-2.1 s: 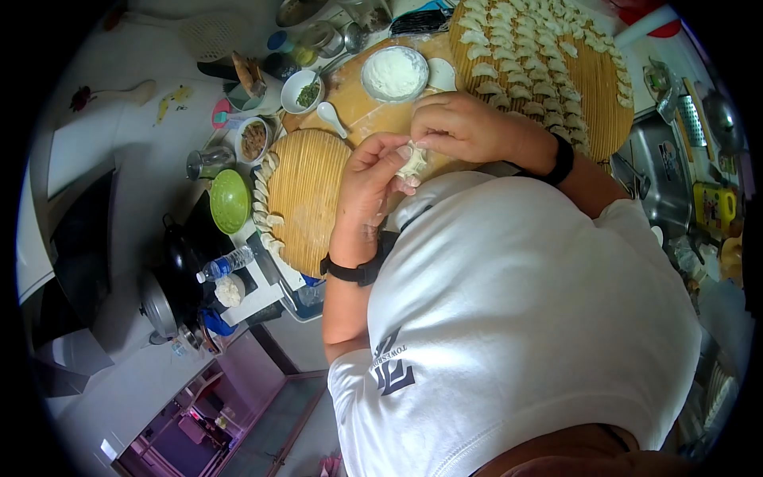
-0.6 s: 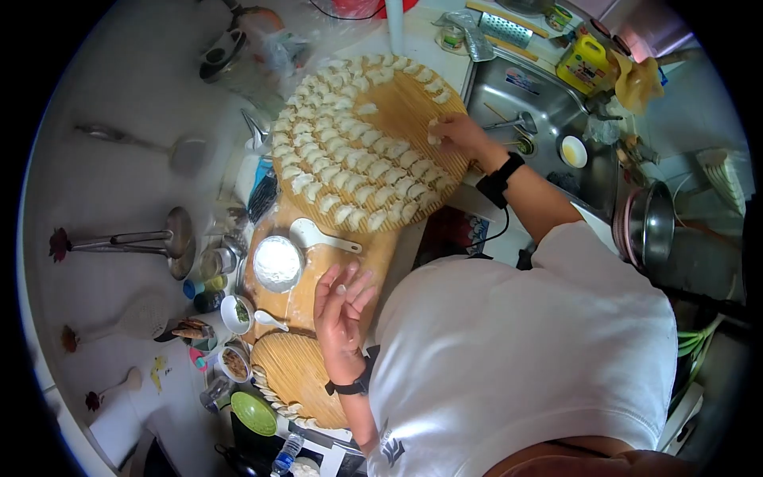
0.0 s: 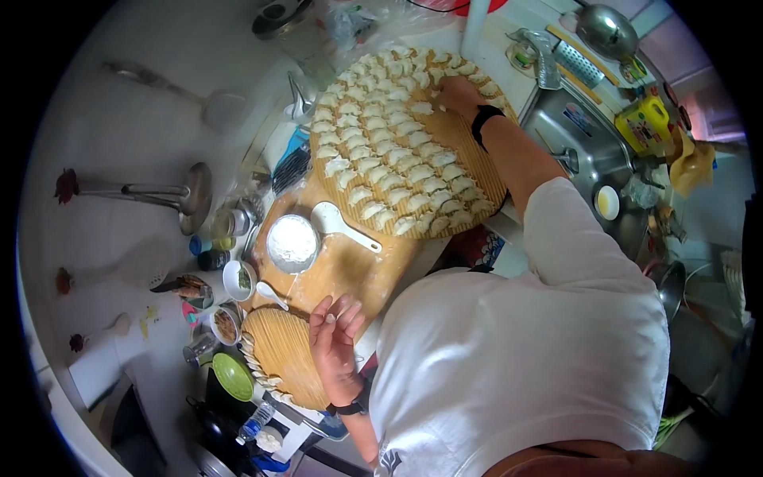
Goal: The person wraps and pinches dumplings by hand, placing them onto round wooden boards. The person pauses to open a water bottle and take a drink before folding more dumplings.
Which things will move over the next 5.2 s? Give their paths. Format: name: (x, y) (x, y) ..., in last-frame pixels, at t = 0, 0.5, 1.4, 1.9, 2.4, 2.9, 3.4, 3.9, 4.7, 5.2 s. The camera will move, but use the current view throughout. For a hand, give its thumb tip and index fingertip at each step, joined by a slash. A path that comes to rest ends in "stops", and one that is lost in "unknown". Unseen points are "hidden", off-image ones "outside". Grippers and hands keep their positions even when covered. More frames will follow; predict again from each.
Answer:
white dumpling: (284, 398) (284, 398) (272, 391) (281, 276) (288, 298) (298, 322) (306, 349) (309, 358) (320, 412) (310, 416)
left hand: (330, 318)/(329, 299) (299, 356)/(300, 349) (270, 373)/(276, 380) (291, 269)/(282, 272) (297, 241)/(296, 239) (293, 322)/(294, 307) (294, 354)/(304, 336) (313, 361)/(308, 342) (327, 405)/(321, 396) (317, 411)/(309, 399)
right hand: (437, 94)/(441, 92) (442, 92)/(445, 83) (439, 215)/(432, 209) (439, 229)/(435, 221) (461, 220)/(458, 214) (334, 262)/(334, 257) (289, 255)/(288, 254) (278, 258)/(281, 254) (303, 459)/(300, 456) (285, 457)/(282, 453)

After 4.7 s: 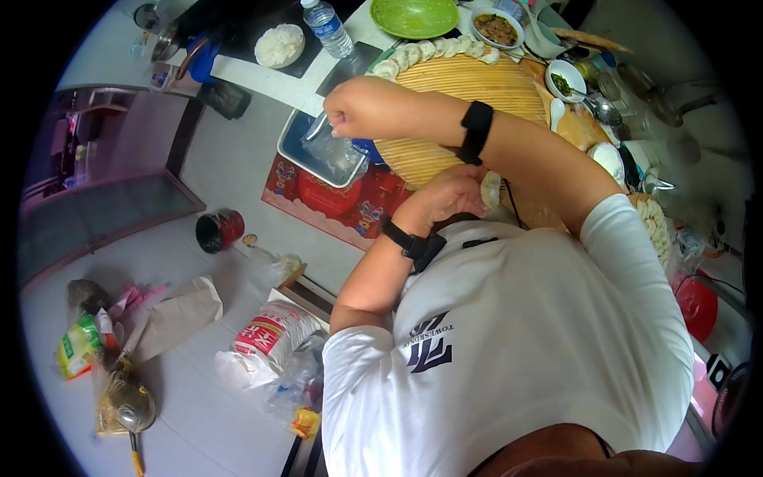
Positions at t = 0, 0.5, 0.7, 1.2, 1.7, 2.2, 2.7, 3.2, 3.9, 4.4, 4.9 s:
white dumpling: (490, 188) (480, 172) (500, 169) (582, 209) (610, 217) (625, 223) (626, 214) (631, 208) (628, 210) (629, 217) (627, 218)
left hand: (482, 192)/(493, 183) (472, 175)/(487, 163) (487, 170)/(509, 162) (574, 202)/(589, 202) (609, 216)/(617, 207) (620, 227)/(621, 210) (623, 211)/(623, 205) (625, 204)/(624, 195) (626, 209)/(625, 205) (625, 215)/(624, 209) (623, 215)/(625, 210)
right hand: (340, 127)/(344, 121) (357, 94)/(360, 88) (479, 88)/(480, 88) (623, 208)/(616, 208) (625, 243)/(623, 239) (622, 242)/(631, 226) (629, 239)/(631, 230) (631, 235)/(637, 232) (630, 233)/(635, 227) (629, 238)/(632, 235) (631, 238)/(636, 229)

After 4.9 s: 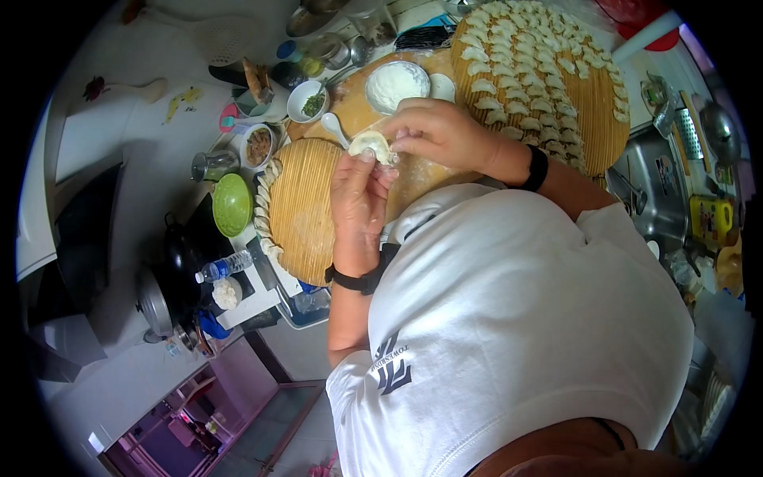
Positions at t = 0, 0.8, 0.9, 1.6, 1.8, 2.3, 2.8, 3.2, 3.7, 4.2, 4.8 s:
white dumpling: (372, 145) (385, 148) (388, 149) (394, 153) (396, 154) (403, 160) (410, 163) (411, 167) (382, 161) (434, 141) (387, 83)
left hand: (366, 152)/(370, 140) (372, 153)/(375, 140) (375, 152)/(377, 140) (377, 153)/(381, 143) (380, 154)/(384, 144) (387, 154)/(392, 143) (395, 158)/(399, 149) (395, 157)/(404, 144) (369, 158)/(389, 136) (397, 157)/(403, 139) (366, 191)/(368, 170)
right hand: (400, 143)/(390, 131) (405, 143)/(399, 131) (404, 144)/(399, 135) (412, 138)/(404, 128) (412, 141)/(402, 132) (413, 148)/(414, 140) (415, 147)/(410, 137) (414, 148)/(407, 141) (412, 130)/(401, 127) (416, 151)/(420, 140) (388, 90)/(388, 82)

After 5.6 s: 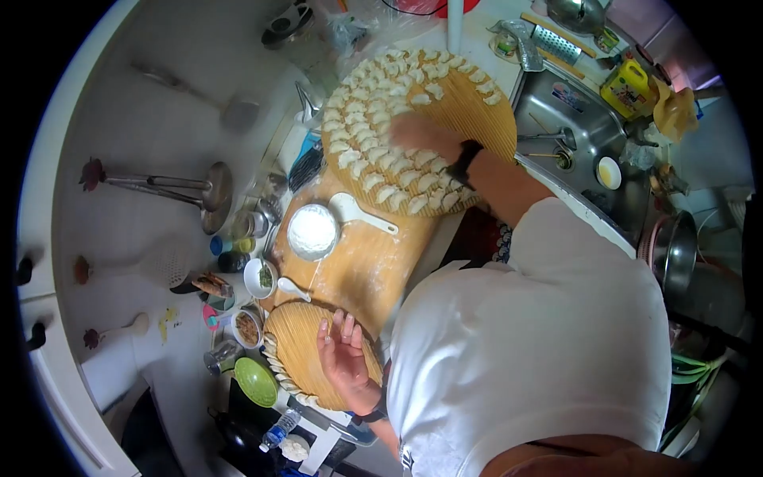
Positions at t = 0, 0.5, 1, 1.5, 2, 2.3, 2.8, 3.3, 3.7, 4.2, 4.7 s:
white dumpling: (395, 129) (446, 80) hidden hidden hidden hidden (441, 89) stops
white dumpling: (306, 399) (306, 399) (306, 399) (309, 403) (309, 400) (301, 363) (311, 230) (315, 227) (323, 252) (317, 299) (310, 303)
left hand: (328, 340)/(325, 320) (330, 321)/(330, 305) (321, 358)/(321, 354) (310, 405)/(312, 408) (314, 394)/(312, 404) (307, 362)/(306, 365) (314, 227)/(305, 229) (312, 234)/(308, 234) (329, 257)/(326, 255) (328, 295)/(328, 290) (314, 302)/(311, 290)
right hand: (390, 143)/(393, 136) (448, 84)/(450, 82) (442, 75)/(445, 72) (416, 136)/(415, 134) (416, 164)/(415, 162) (411, 172)/(412, 171) (431, 186)/(430, 184) (435, 175)/(435, 174) (357, 240)/(347, 235) (338, 281)/(333, 276) (332, 278)/(323, 270)

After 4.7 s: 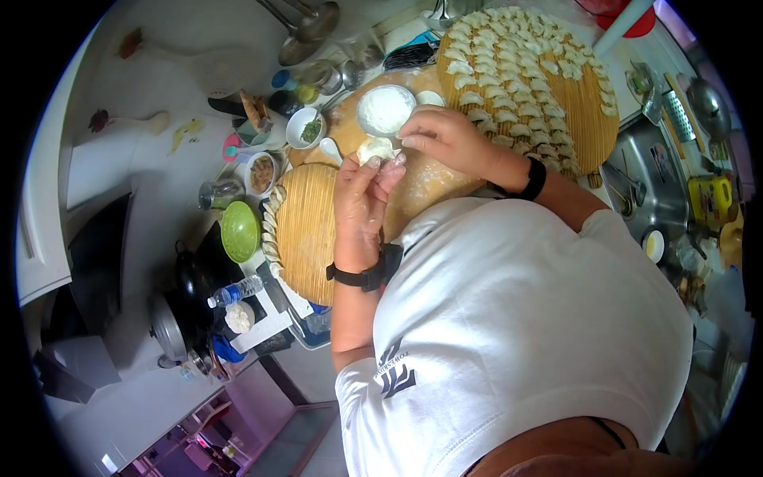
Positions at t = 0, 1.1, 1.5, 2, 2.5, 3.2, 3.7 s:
white dumpling: (377, 150) (389, 147) (397, 151) (399, 153) (408, 159) (413, 165) (417, 166)
left hand: (373, 158)/(374, 147) (384, 156)/(387, 143) (390, 157)/(394, 147) (389, 156)/(394, 148) (395, 157)/(400, 148) (400, 160)/(403, 151) (400, 159)/(403, 155)
right hand: (408, 144)/(403, 132) (411, 149)/(406, 138) (415, 154)/(414, 148) (415, 149)/(410, 138) (420, 157)/(420, 151) (423, 156)/(422, 150) (429, 150)/(419, 141)

